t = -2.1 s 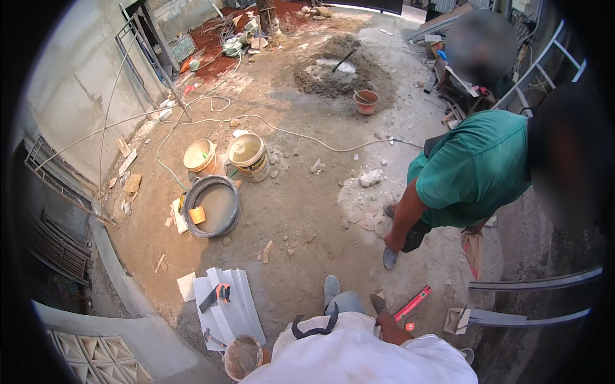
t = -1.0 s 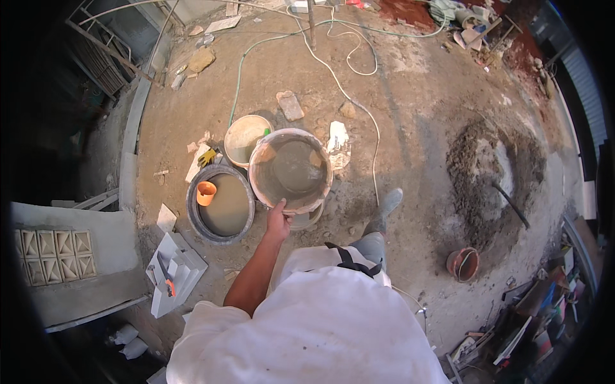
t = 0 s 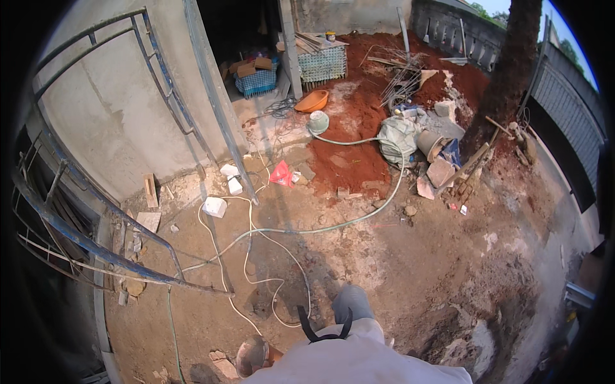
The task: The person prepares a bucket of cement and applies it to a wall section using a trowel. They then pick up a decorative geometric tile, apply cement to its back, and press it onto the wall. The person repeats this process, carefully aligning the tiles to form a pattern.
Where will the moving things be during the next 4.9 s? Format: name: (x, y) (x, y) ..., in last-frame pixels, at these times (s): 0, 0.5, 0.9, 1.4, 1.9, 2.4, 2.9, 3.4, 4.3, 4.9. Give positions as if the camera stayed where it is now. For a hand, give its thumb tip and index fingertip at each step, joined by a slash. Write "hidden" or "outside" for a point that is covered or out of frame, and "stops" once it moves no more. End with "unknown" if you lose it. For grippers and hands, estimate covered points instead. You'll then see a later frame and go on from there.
cement-stained plastic bucket: (254, 357) (261, 235) (264, 175) (250, 107) (238, 66) (221, 58) (206, 57) (199, 66) (205, 74) (202, 75)
pointed trowel with wooden handle: (407, 238) (370, 132) (316, 75) (315, 90) (288, 70) (243, 50) (228, 52) (222, 57) (223, 73) (222, 69)
left hand: (262, 341)/(263, 341) (268, 241)/(269, 242) (270, 184)/(271, 179) (251, 112)/(253, 112) (239, 69)/(240, 70) (219, 60)/(220, 62) (204, 58)/(204, 60) (197, 65)/(198, 67) (202, 68)/(202, 70) (200, 71)/(200, 72)
right hand: (399, 354)/(402, 355) (372, 146)/(376, 143) (323, 87)/(325, 84) (315, 94)/(321, 96) (292, 71)/(295, 72) (245, 53)/(247, 54) (228, 54)/(230, 55) (223, 58)/(225, 59) (223, 73)/(222, 74) (221, 69)/(223, 69)

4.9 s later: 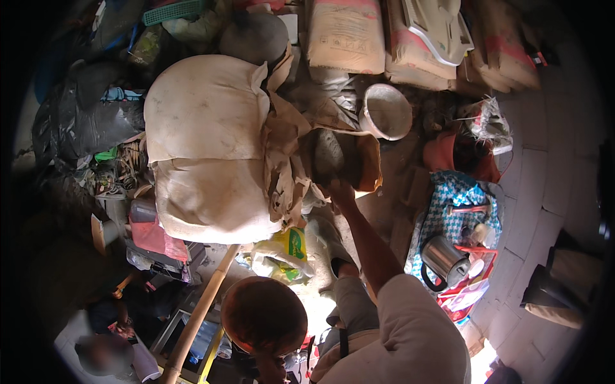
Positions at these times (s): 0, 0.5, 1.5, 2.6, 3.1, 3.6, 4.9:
cement-stained plastic bucket: (264, 316) (289, 349) outside outside outside outside outside
pointed trowel with wooden handle: (330, 158) (335, 175) (311, 320) outside outside outside outside
left hand: (265, 345)/(267, 341) (295, 374)/(301, 370) outside outside outside outside outside
right hand: (328, 182)/(337, 176) (336, 207)/(340, 203) (336, 315)/(330, 307) outside outside outside outside

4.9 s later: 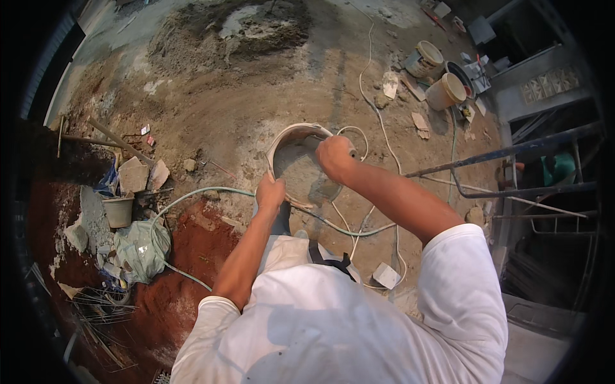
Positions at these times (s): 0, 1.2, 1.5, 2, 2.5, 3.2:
cement-stained plastic bucket: (305, 166) (344, 10) outside outside outside (431, 2)
pointed trowel with wooden handle: (313, 149) outside outside outside outside (436, 7)
left hand: (280, 181)/(278, 179) (332, 10)/(330, 12) outside outside outside outside
right hand: (329, 161)/(330, 155) outside outside outside outside (440, 7)/(441, 10)

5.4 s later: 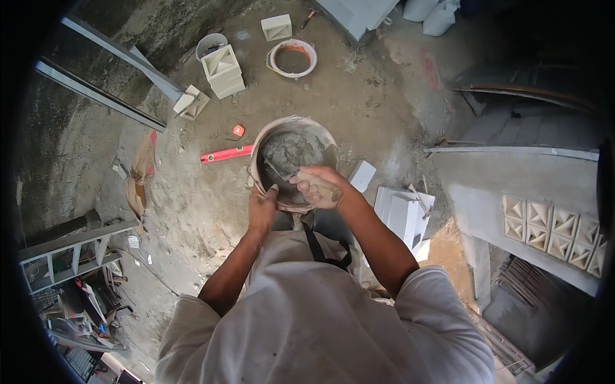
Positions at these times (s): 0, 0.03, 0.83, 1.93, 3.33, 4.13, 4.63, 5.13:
cement-stained plastic bucket: (294, 163) (296, 154) (354, 29) outside (276, 12) (276, 8) (278, 4) (279, 2)
pointed trowel with wooden handle: (283, 177) (286, 159) (337, 13) outside (287, 9) (282, 7) (288, 10) (282, 7)
left hand: (275, 187)/(275, 177) (276, 178)/(276, 168) (340, 39)/(336, 38) (313, 2)/(306, 3) (261, 11)/(257, 15) (260, 8)/(258, 15) (264, 1)/(265, 5) outside/(267, 1)
right hand: (304, 167)/(293, 181) (309, 151)/(294, 165) (360, 11)/(355, 9) outside/(338, 3) (295, 9)/(296, 11) (284, 7)/(287, 9) (292, 9)/(297, 12) (291, 7)/(294, 7)

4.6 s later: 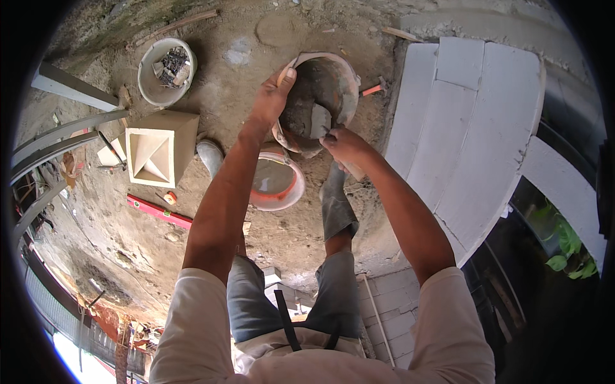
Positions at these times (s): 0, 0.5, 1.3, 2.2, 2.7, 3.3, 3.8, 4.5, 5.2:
cement-stained plastic bucket: (314, 103) (319, 101) (314, 106) (357, 129) (390, 34) (274, 1) (272, 19) (346, 1) outside
pointed trowel with wooden handle: (321, 125) (316, 112) (323, 133) (360, 182) (493, 134) (485, 107) (481, 102) (511, 81) (528, 85)
left hand: (294, 72)/(296, 68) (299, 66)/(304, 65) (284, 100)/(280, 79) (262, 125)/(284, 43) (340, 12)/outside outside (213, 15)/(226, 2) outside outside
right hand: (323, 140)/(329, 144) (325, 140)/(334, 132) (333, 170)/(336, 160) (369, 255)/(362, 244) (470, 160)/(473, 163) (466, 75)/(463, 91) (456, 81)/(452, 94) (500, 68)/(488, 52) (521, 76)/(515, 54)

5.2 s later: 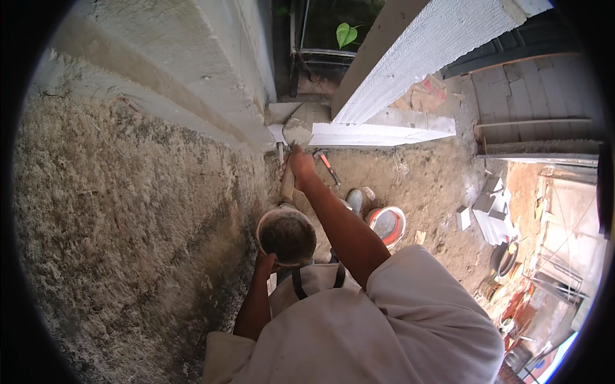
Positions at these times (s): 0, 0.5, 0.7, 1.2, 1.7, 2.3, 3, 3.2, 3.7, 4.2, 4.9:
cement-stained plastic bucket: (285, 236) (284, 236) (284, 235) (283, 234) (284, 231) (283, 230) (284, 224) (287, 216) (300, 210) (286, 221) (286, 237)
pointed trowel with wooden handle: (297, 132) (289, 140) (302, 147) (319, 128) (324, 159) (324, 161) (329, 169) (313, 209) (313, 225) (328, 188) (322, 140)
left hand: (275, 256)/(272, 255) (274, 258)/(269, 253) (275, 257)/(272, 253) (273, 256)/(271, 255) (273, 253)/(271, 253) (273, 252)/(272, 253) (275, 246)/(262, 242) (278, 239)/(265, 234) (286, 232)/(278, 225) (276, 245)/(273, 243) (270, 257)/(266, 251)
right hand: (297, 146)/(286, 157) (290, 156)/(293, 162) (307, 170)/(311, 172) (311, 143)/(306, 158) (323, 179)/(322, 193) (325, 183)/(325, 193) (329, 202)/(340, 195) (344, 222)/(346, 215) (333, 223)/(336, 221) (351, 214)/(348, 212) (313, 181)/(326, 174)

